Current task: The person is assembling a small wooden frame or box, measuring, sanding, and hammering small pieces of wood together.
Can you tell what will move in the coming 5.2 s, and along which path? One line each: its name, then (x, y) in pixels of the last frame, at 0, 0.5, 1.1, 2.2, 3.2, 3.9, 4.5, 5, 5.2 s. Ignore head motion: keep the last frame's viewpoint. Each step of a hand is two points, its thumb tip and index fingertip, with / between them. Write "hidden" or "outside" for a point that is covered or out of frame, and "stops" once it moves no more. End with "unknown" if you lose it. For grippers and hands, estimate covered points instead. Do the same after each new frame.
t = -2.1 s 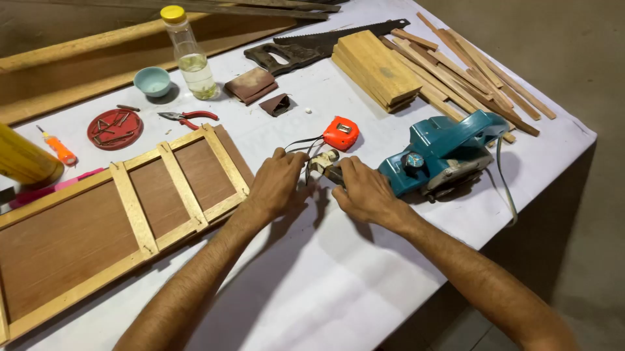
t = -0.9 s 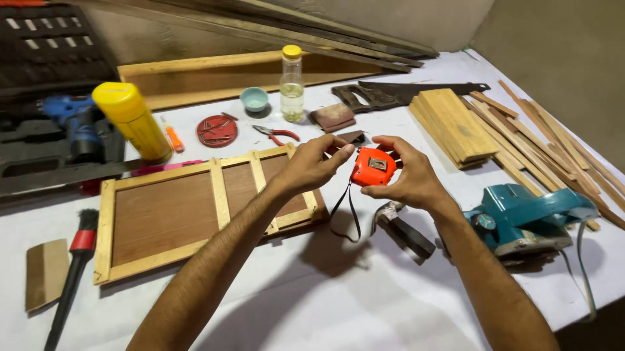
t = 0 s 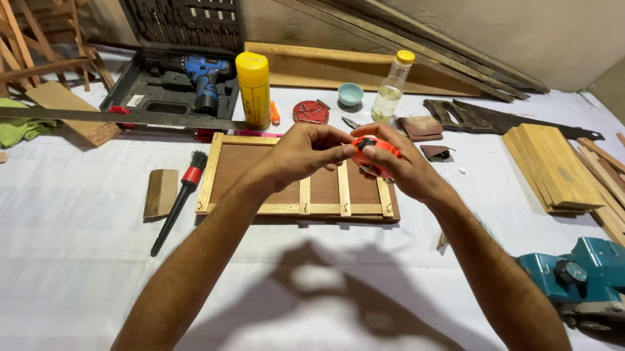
orange tape measure: (375, 156) (388, 174) (384, 188) (373, 190) (464, 210) (490, 217) stops
left hand: (351, 150)/(354, 146) (319, 175)/(310, 174) (316, 187)/(310, 182) (314, 183)/(310, 178) (469, 205)/(478, 195) (403, 161)/(411, 150) (207, 163)/(202, 151) (172, 191)/(141, 166) (162, 192)/(142, 172)
right hand: (365, 149)/(353, 140) (380, 184)/(369, 172) (371, 186)/(367, 187) (365, 192)/(365, 187) (471, 215)/(490, 196) (402, 169)/(410, 144) (242, 174)/(239, 150) (224, 174)/(221, 154) (234, 172)/(233, 155)

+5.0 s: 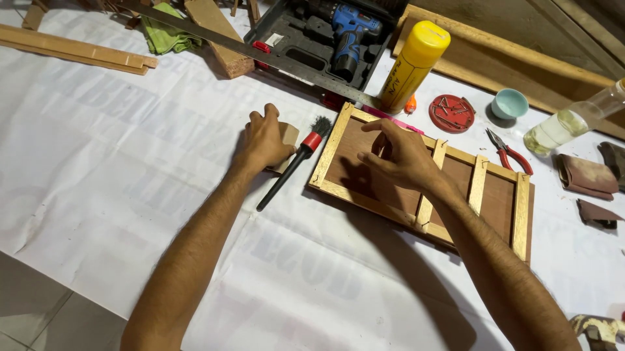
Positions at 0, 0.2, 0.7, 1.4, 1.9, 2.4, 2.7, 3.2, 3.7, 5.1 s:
folded tan-backed sandpaper: (284, 142) (274, 151) (404, 132) (550, 187) (581, 193) (568, 177) (552, 192) (553, 197) (491, 215) (487, 198)
wooden frame with plywood panel: (422, 185) (422, 185) (422, 185) (422, 185) (422, 185) (422, 185) (422, 185) (422, 185) (422, 185) (429, 196)
left hand: (294, 152)/(273, 115) (284, 148)/(271, 121) (428, 116)/(420, 106) (590, 162)/(573, 141) (554, 199)/(543, 193) (538, 180)/(527, 161) (536, 183)/(550, 145) (531, 188)/(541, 187) (466, 217)/(483, 212) (471, 197)/(475, 197)
right hand: (362, 156)/(365, 132) (374, 157)/(378, 137) (463, 176)/(471, 153) (597, 188)/(578, 177) outside (590, 224)/(605, 198) (576, 210)/(567, 191) (584, 218)/(591, 211) (505, 243)/(500, 219) (509, 218)/(499, 202)

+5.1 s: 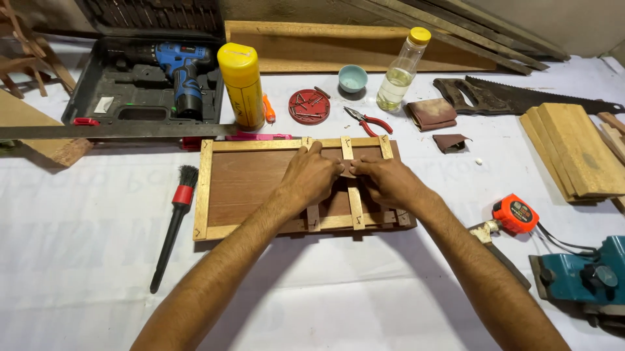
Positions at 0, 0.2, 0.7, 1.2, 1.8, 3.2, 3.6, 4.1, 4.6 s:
folded tan-backed sandpaper: (347, 170) (331, 170) (312, 187) (309, 161) (308, 196) (308, 193) (302, 159) (303, 170) (283, 188)
wooden frame with plywood panel: (301, 188) (299, 187) (303, 188) (304, 185) (301, 186) (303, 183) (301, 186) (302, 181) (307, 171)
left hand: (331, 176)/(337, 174) (310, 171)/(327, 164) (291, 199)/(304, 186) (294, 171)/(304, 160) (287, 210)/(302, 191) (289, 204)/(297, 190) (279, 173)/(290, 160) (280, 181)/(292, 172) (249, 194)/(263, 181)
right hand: (367, 180)/(353, 170) (354, 181)/(340, 166) (331, 203)/(321, 188) (328, 175)/(309, 153) (332, 219)/(306, 188) (323, 217)/(305, 187) (318, 173)/(301, 152) (322, 182)/(299, 164) (305, 197)/(298, 183)

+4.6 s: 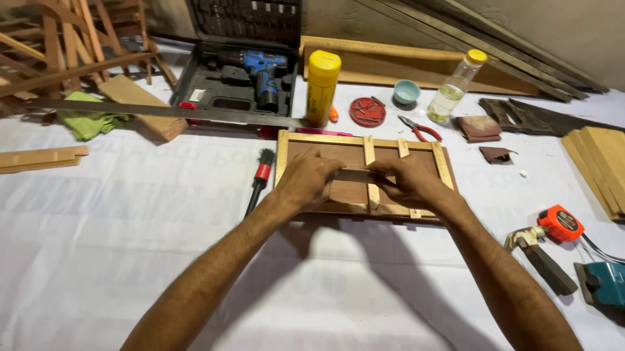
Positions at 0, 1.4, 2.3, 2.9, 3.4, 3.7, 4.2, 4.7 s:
claw hammer: (539, 257) (539, 257) (539, 257) (539, 257) (539, 257) (539, 257) (539, 257) (531, 233)
folded tan-backed sandpaper: (353, 175) (224, 146) (230, 151) stops
left hand: (329, 176)/(341, 167) (214, 154)/(209, 143) (317, 148)/(315, 126) (379, 211)/(381, 175) (380, 210)/(380, 180) (382, 212)/(384, 170) (442, 197)/(449, 171) (442, 194)/(440, 170)
right hand: (376, 183)/(368, 172) (231, 159)/(230, 144) (350, 152)/(353, 138) (441, 188)/(449, 171) (442, 189)/(449, 172) (441, 187)/(450, 174) (502, 220)/(514, 212) (521, 237)/(537, 229)

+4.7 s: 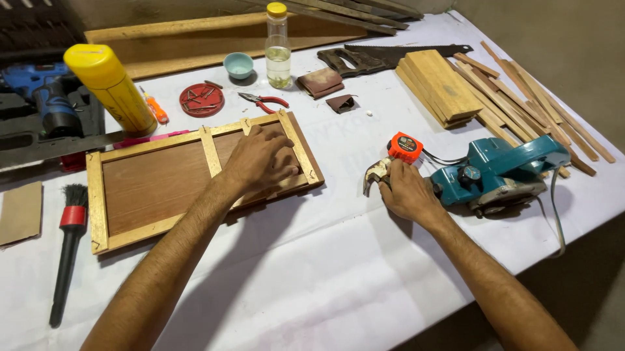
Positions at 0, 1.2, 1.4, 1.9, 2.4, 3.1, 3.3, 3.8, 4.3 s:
claw hammer: (387, 180) (259, 114) (261, 104) (306, 108) (340, 148) stops
left hand: (294, 173)/(288, 148) (259, 181)/(246, 140) (258, 182)/(245, 142) (259, 187)/(248, 146) (261, 189)/(254, 154) (267, 207)/(258, 162) (268, 205)/(258, 162) (267, 199)/(259, 157) (268, 146)/(257, 106)
right hand: (382, 186)/(392, 174) (254, 119)/(253, 104) (257, 113)/(258, 100) (298, 115)/(302, 100) (335, 152)/(345, 137) (276, 201)/(277, 187) (276, 200)/(279, 188) (280, 193)/(285, 183) (310, 145)/(302, 132)

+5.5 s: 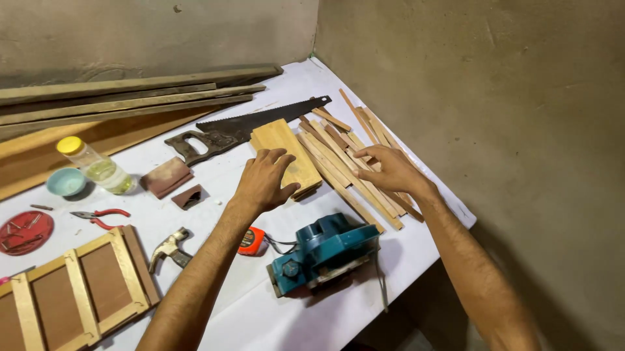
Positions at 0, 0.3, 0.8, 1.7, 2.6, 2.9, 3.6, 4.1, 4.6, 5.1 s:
long thin wooden strip: hidden (366, 160) (366, 160) (367, 150) (361, 125) (311, 127) (278, 173) (334, 145) (353, 180) (353, 180)
short pale wooden strip: hidden hidden hidden hidden hidden hidden hidden hidden (377, 170) (365, 164)
left hand: (297, 188)/(291, 158) (331, 183)/(325, 160) (337, 181)/(328, 162) (348, 189)/(337, 170) (358, 141)/(354, 145) (311, 135)/(307, 131) (210, 148)/(213, 147) (340, 142)/(337, 152) (355, 175)/(346, 180) (353, 182)/(341, 181)
right hand: (355, 174)/(356, 155) (377, 180)/(377, 166) (362, 197)/(364, 170) (366, 182)/(368, 171) (371, 153)/(363, 153) (354, 159)/(340, 162) (338, 187)/(335, 200) (359, 172)/(355, 167) (386, 181)/(385, 177) (380, 184)/(386, 184)

